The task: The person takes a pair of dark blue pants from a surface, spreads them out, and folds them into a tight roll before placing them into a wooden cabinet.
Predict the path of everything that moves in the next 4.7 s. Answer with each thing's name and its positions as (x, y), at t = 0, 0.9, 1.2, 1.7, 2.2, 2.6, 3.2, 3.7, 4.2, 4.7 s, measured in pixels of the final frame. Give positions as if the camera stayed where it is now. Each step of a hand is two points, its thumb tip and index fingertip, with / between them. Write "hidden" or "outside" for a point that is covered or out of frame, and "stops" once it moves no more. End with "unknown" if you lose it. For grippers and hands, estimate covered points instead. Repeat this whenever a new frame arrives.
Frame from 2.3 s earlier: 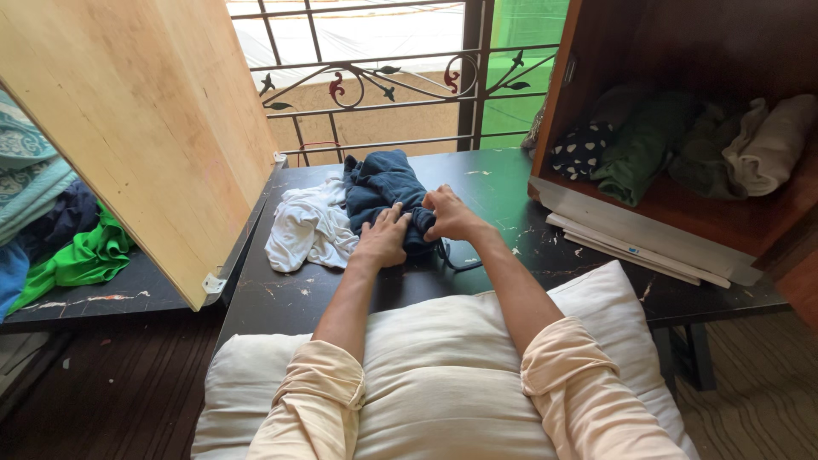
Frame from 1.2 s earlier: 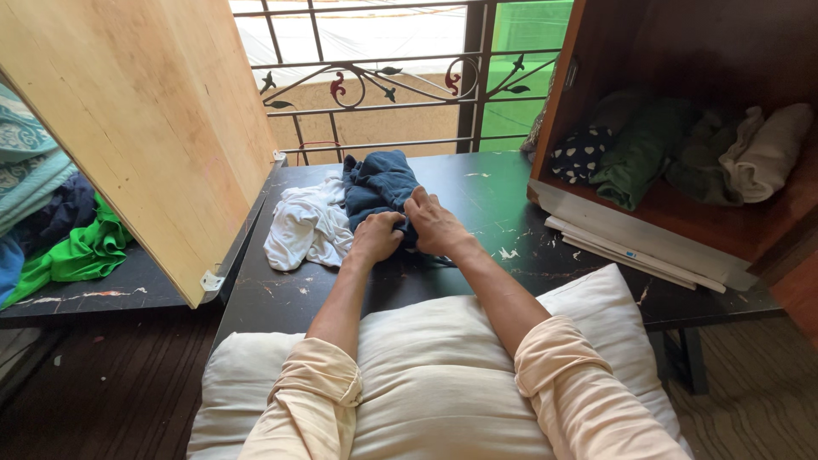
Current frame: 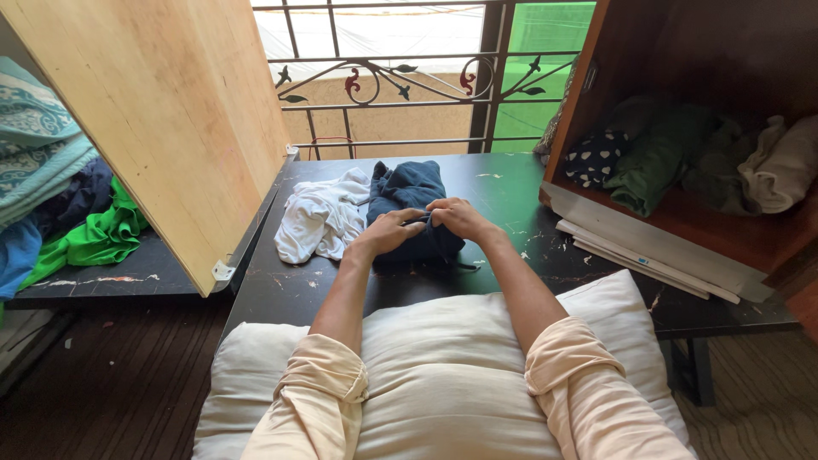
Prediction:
left hand: (423, 228)/(424, 212) (427, 231)/(417, 215) (435, 224)/(427, 204) (423, 253)/(435, 205) (422, 250)/(437, 211) (424, 240)/(425, 223) (415, 238)/(427, 206) (419, 233)/(413, 218) (427, 222)/(409, 216) (409, 208)/(402, 221)
right hand: (436, 215)/(426, 209) (441, 256)/(425, 212) (446, 249)/(433, 208) (448, 233)/(451, 199) (449, 231)/(451, 202) (445, 254)/(431, 211) (450, 245)/(442, 213) (450, 240)/(453, 200) stops

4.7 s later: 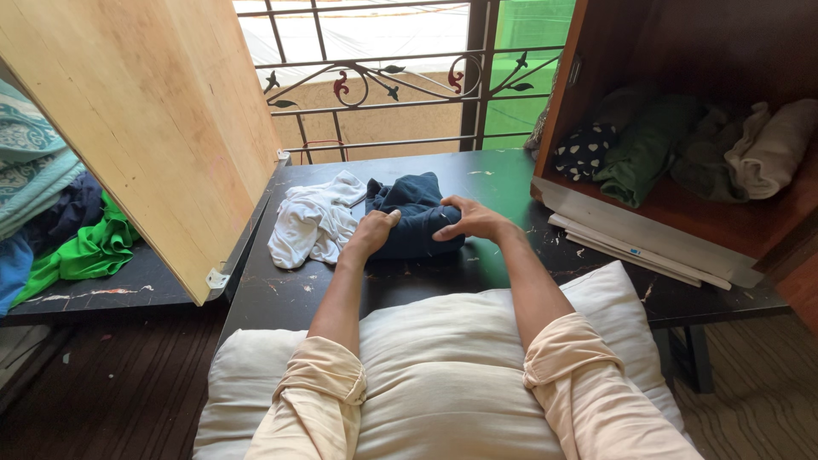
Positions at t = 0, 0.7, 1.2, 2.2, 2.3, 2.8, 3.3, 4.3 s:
dark blue pants: (414, 218) (423, 224) (423, 226) (426, 228) stops
left hand: (399, 209)/(393, 223) (413, 212)/(410, 211) (411, 214)/(410, 218) (428, 229)/(412, 215) (432, 240)/(414, 213) (430, 231)/(416, 216) (424, 224)/(412, 225) (423, 227)/(414, 210)
right hand: (439, 241)/(441, 205) (443, 200)/(452, 211) (437, 217)/(450, 203) (440, 203)/(453, 206) (439, 202)/(453, 207) (434, 212)/(443, 194) (441, 239)/(442, 198) (439, 209)/(452, 197)

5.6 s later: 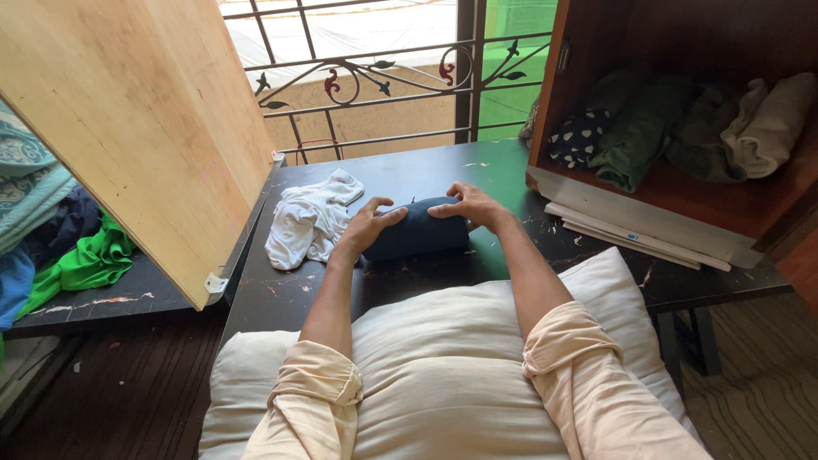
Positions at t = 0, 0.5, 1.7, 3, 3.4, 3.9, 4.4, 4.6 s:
dark blue pants: (417, 231) (414, 228) (424, 230) (426, 245) (424, 248) (415, 248) stops
left hand: (404, 211)/(389, 202) (402, 205)/(390, 216) (412, 213)/(399, 212) (424, 247)/(420, 202) (418, 239)/(420, 234) (387, 233)/(400, 222) (394, 226)/(401, 222) (405, 216)/(406, 224)
right hand: (432, 214)/(449, 195) (438, 232)/(441, 187) (434, 193)/(454, 188) (442, 218)/(440, 204) (442, 241)/(434, 204) (435, 241)/(426, 205) (434, 239)/(432, 210) (434, 237)/(436, 213)

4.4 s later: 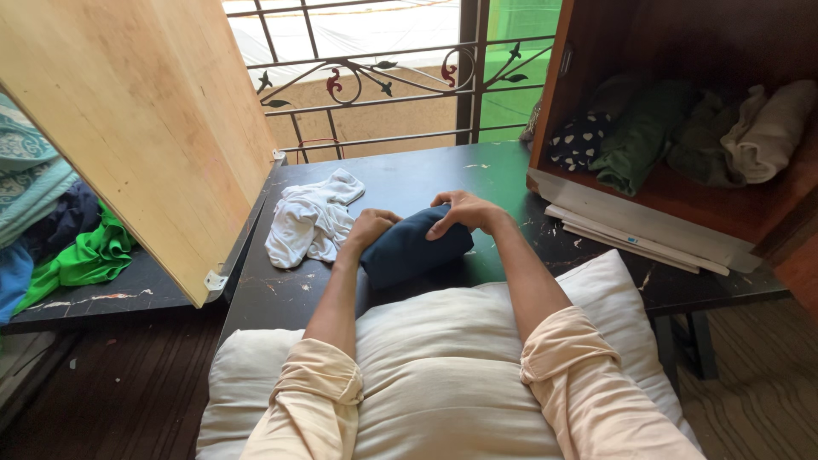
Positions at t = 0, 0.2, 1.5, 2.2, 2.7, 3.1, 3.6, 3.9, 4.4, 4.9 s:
dark blue pants: (415, 248) (414, 250) (416, 256) (408, 248) (407, 247) (408, 247) (408, 205) (416, 166) (384, 178) (361, 194)
left hand: (394, 226)/(402, 222) (406, 215)/(407, 224) (427, 228)/(421, 228) (412, 237)/(416, 226) (405, 232)/(394, 219) (404, 229)/(404, 230) (331, 183)/(358, 190) (351, 194)/(361, 205) (359, 169)/(372, 174) (336, 176)/(347, 169)
right hand: (434, 238)/(433, 210) (435, 236)/(437, 212) (438, 241)/(428, 223) (435, 234)/(423, 204) (428, 224)/(428, 211) (424, 214)/(429, 206) (439, 179)/(439, 190) (455, 156)/(454, 165) (422, 167)/(416, 173) (386, 191)/(388, 202)

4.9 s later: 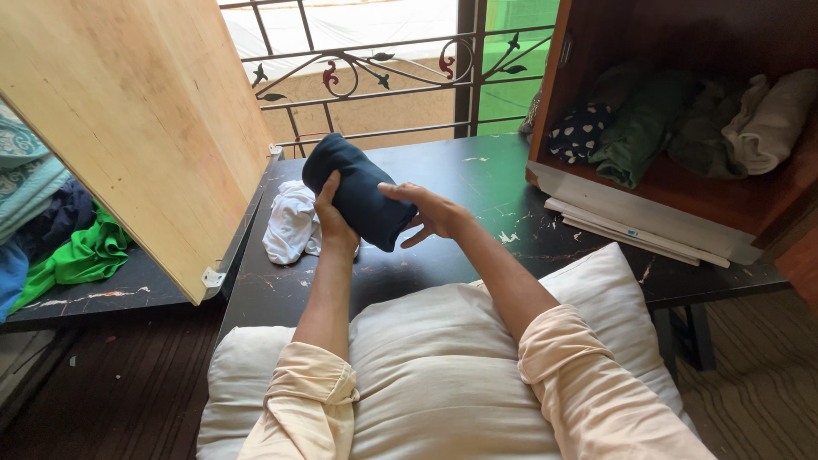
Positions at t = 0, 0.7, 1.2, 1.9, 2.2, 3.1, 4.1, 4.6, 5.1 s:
dark blue pants: (359, 190) (369, 190) (372, 189) (376, 206) (382, 203) (381, 214) (410, 174) (436, 169) (445, 161)
left hand: (333, 173)/(345, 165) (338, 171)/(360, 167) (340, 168)/(362, 163) (320, 166)/(351, 160) (324, 164)/(338, 164) (335, 171)/(341, 172) (397, 182)/(394, 164) (401, 173)/(400, 180) (427, 197)/(415, 168)
right hand: (384, 187)/(386, 199) (383, 184)/(378, 208) (382, 183)/(379, 210) (383, 198)/(377, 213) (382, 201)/(381, 205) (373, 220)/(375, 196) (420, 156)/(406, 161) (453, 144)/(446, 141) (469, 136)/(455, 132)

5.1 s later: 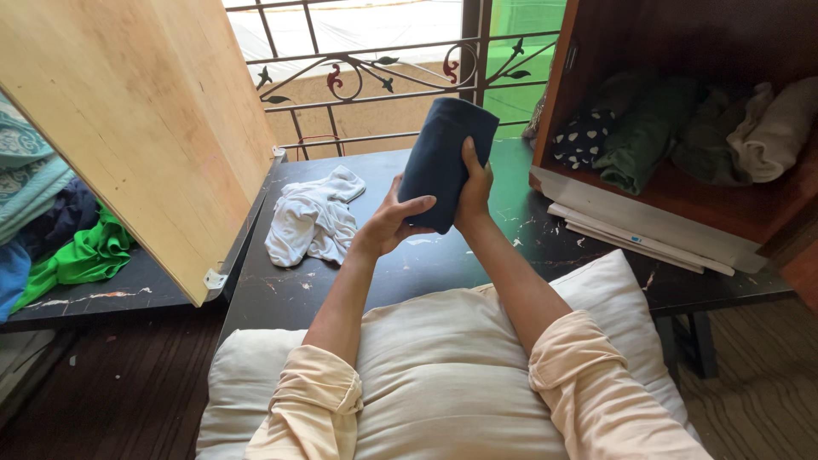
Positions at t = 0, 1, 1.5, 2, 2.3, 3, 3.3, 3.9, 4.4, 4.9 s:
dark blue pants: (447, 165) (466, 164) (464, 160) (465, 166) (466, 166) (458, 169) (448, 166) (453, 168) (447, 167) (472, 155)
left hand: (430, 201)/(417, 172) (453, 209)/(433, 181) (450, 202)/(430, 179) (454, 205)/(446, 186) (455, 210)/(431, 189) (445, 201)/(431, 184) (437, 200)/(420, 177) (441, 201)/(430, 185) (428, 195)/(436, 187) (452, 183)/(459, 180)
right hand: (472, 140)/(458, 136) (492, 139)/(480, 137) (489, 135)/(482, 130) (497, 140)/(470, 138) (500, 141)/(472, 139) (482, 139)/(472, 135) (469, 140)/(455, 136) (475, 142)/(458, 140) (466, 134)/(460, 131) (494, 119)/(488, 117)

